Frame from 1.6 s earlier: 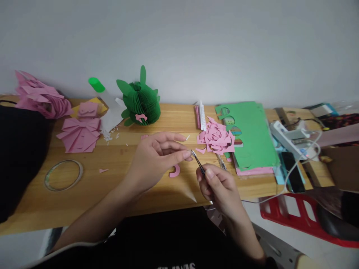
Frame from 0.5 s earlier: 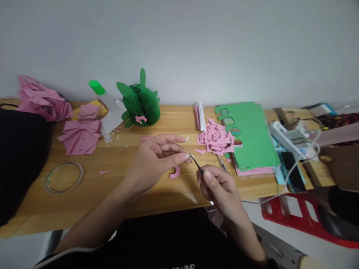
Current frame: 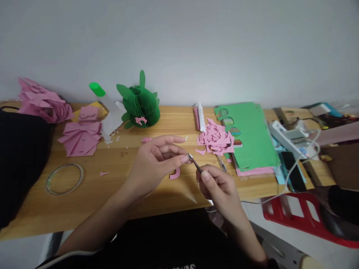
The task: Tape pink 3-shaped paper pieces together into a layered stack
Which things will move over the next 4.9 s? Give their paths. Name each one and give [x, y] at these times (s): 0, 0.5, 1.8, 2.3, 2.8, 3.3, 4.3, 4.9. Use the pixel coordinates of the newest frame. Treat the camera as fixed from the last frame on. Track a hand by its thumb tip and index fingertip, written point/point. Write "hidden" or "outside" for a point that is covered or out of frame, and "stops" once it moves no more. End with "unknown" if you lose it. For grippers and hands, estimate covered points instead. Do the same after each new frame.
blue-handled thread snips: [200, 170] [200, 172] [201, 177] [203, 184] [202, 186] [201, 182] [187, 159] [187, 159]
small white tape piece: [189, 156] [189, 160] [184, 166] hidden hidden hidden [172, 160] [175, 161]
left hand: [189, 156]/[185, 143] [190, 161]/[186, 145] [185, 166]/[188, 142] [182, 178]/[215, 173] [179, 178]/[211, 177] [178, 178]/[201, 158] [174, 157]/[167, 141] [175, 159]/[170, 142]
right hand: [201, 173]/[197, 184] [202, 175]/[200, 188] [198, 186]/[200, 182] [199, 193]/[201, 191] [198, 193]/[201, 189] [196, 186]/[205, 190] [170, 164]/[172, 163] [174, 162]/[176, 164]

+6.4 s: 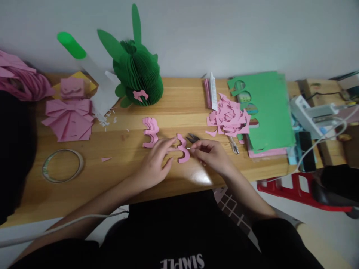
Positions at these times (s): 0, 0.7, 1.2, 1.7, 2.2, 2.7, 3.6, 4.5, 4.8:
small white tape piece: [188, 149] [180, 161] [180, 161] [181, 161] hidden hidden hidden hidden hidden
left hand: [171, 159]/[179, 140] [174, 158]/[184, 147] [176, 157]/[184, 149] [177, 158]/[183, 150] [176, 158]/[184, 149] [176, 158]/[184, 149] [177, 156]/[180, 144] [171, 158]/[183, 147] [172, 157]/[182, 147]
right hand: [188, 150]/[191, 152] [182, 163]/[181, 164] [182, 162]/[182, 164] [182, 163]/[182, 164] [181, 161]/[182, 164] [181, 161]/[185, 166] [185, 152]/[187, 156] [181, 152]/[187, 154] [182, 151]/[185, 153]

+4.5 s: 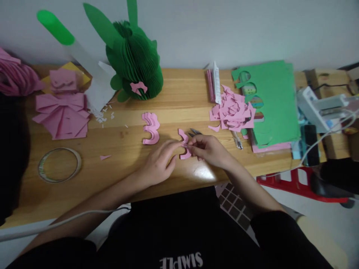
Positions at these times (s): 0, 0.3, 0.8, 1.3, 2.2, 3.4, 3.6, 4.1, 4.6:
small white tape piece: hidden hidden hidden hidden [188, 139] [189, 137] [184, 133] [180, 131] [180, 131]
left hand: [174, 154]/[186, 143] [174, 154]/[185, 144] [174, 154]/[185, 144] [175, 155]/[188, 143] [178, 155]/[185, 145] [173, 148]/[181, 145] [176, 145]/[181, 142] [178, 142]/[179, 138] [178, 141]/[179, 138]
right hand: [184, 148]/[190, 151] [184, 147]/[187, 149] [185, 147]/[189, 150] [187, 147]/[189, 150] [189, 142]/[189, 143] [184, 138]/[189, 143] [181, 134]/[188, 141] [179, 133]/[184, 139] [180, 132]/[183, 137]

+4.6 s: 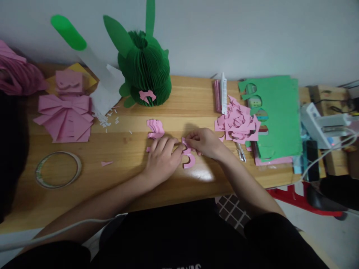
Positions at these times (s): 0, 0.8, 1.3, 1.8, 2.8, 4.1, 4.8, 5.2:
pink 3-shaped paper piece: [188, 152] [188, 152] [188, 152] [188, 152] [188, 151] [187, 150] [207, 171] [207, 171]
pink 3-shaped paper piece: hidden hidden hidden hidden hidden [161, 141] [198, 150] [202, 151]
left hand: [182, 151]/[183, 147] [181, 150]/[183, 146] [181, 150]/[184, 146] [181, 151]/[183, 145] [186, 151]/[185, 150] [158, 149]/[160, 147] [198, 149]/[199, 147] [201, 152]/[205, 154]
right hand: [184, 141]/[188, 147] [185, 141]/[188, 144] [186, 141]/[187, 143] [187, 142]/[188, 143] [194, 156]/[190, 151] [187, 151]/[189, 144] [206, 161]/[206, 152] [212, 156]/[206, 150]

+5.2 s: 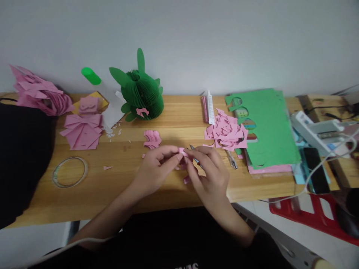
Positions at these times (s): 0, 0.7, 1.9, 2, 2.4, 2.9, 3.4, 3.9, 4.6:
pink 3-shaped paper piece: [185, 170] [179, 158] [181, 158] [180, 158] [181, 158] [180, 157] stops
pink 3-shaped paper piece: [183, 154] [155, 148] [161, 161] [161, 161] [162, 161] [161, 160] [159, 155] [159, 154] [162, 152]
pile of pink 3-shaped paper pieces: [152, 140] [152, 140] [152, 140] [152, 140] [153, 143] [151, 143] [146, 138] [143, 132] [143, 132]
left hand: [182, 155]/[188, 157] [151, 156]/[154, 154] [162, 175]/[162, 174] [158, 164]/[159, 164] [156, 157]/[160, 148] [151, 154]/[154, 150] [148, 149]/[152, 145] [159, 161]/[159, 156] [158, 162]/[164, 158]
right hand: [190, 158]/[185, 153] [181, 154]/[178, 147] [182, 153]/[180, 146] [182, 153]/[180, 146] [181, 152]/[179, 147] [182, 152]/[179, 146] [181, 150]/[179, 148] [182, 148]/[180, 145] [185, 148]/[184, 146]

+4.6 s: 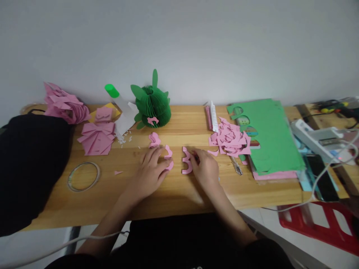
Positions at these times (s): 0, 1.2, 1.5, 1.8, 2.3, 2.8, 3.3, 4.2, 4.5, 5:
pink 3-shaped paper piece: [187, 161] [182, 154] [184, 143] [186, 136] [191, 122] [193, 123] [195, 123] [197, 124] stops
pink 3-shaped paper piece: [169, 158] [181, 152] [182, 142] [185, 134] [192, 119] [193, 120] [195, 120] [198, 121] stops
left hand: [166, 167]/[171, 164] [182, 138]/[185, 146] [188, 114]/[187, 131] [186, 113]/[186, 114] [188, 118]/[194, 113] [187, 121]/[195, 116] [190, 124]/[198, 118] [189, 126]/[199, 119] [188, 124]/[199, 120] [190, 124]/[202, 119]
right hand: [191, 154]/[190, 152] [184, 147]/[186, 143] [192, 125]/[193, 127] [195, 125]/[193, 122] [199, 127]/[193, 123] [200, 130]/[195, 126] [201, 133]/[195, 129] [202, 136]/[196, 128] stops

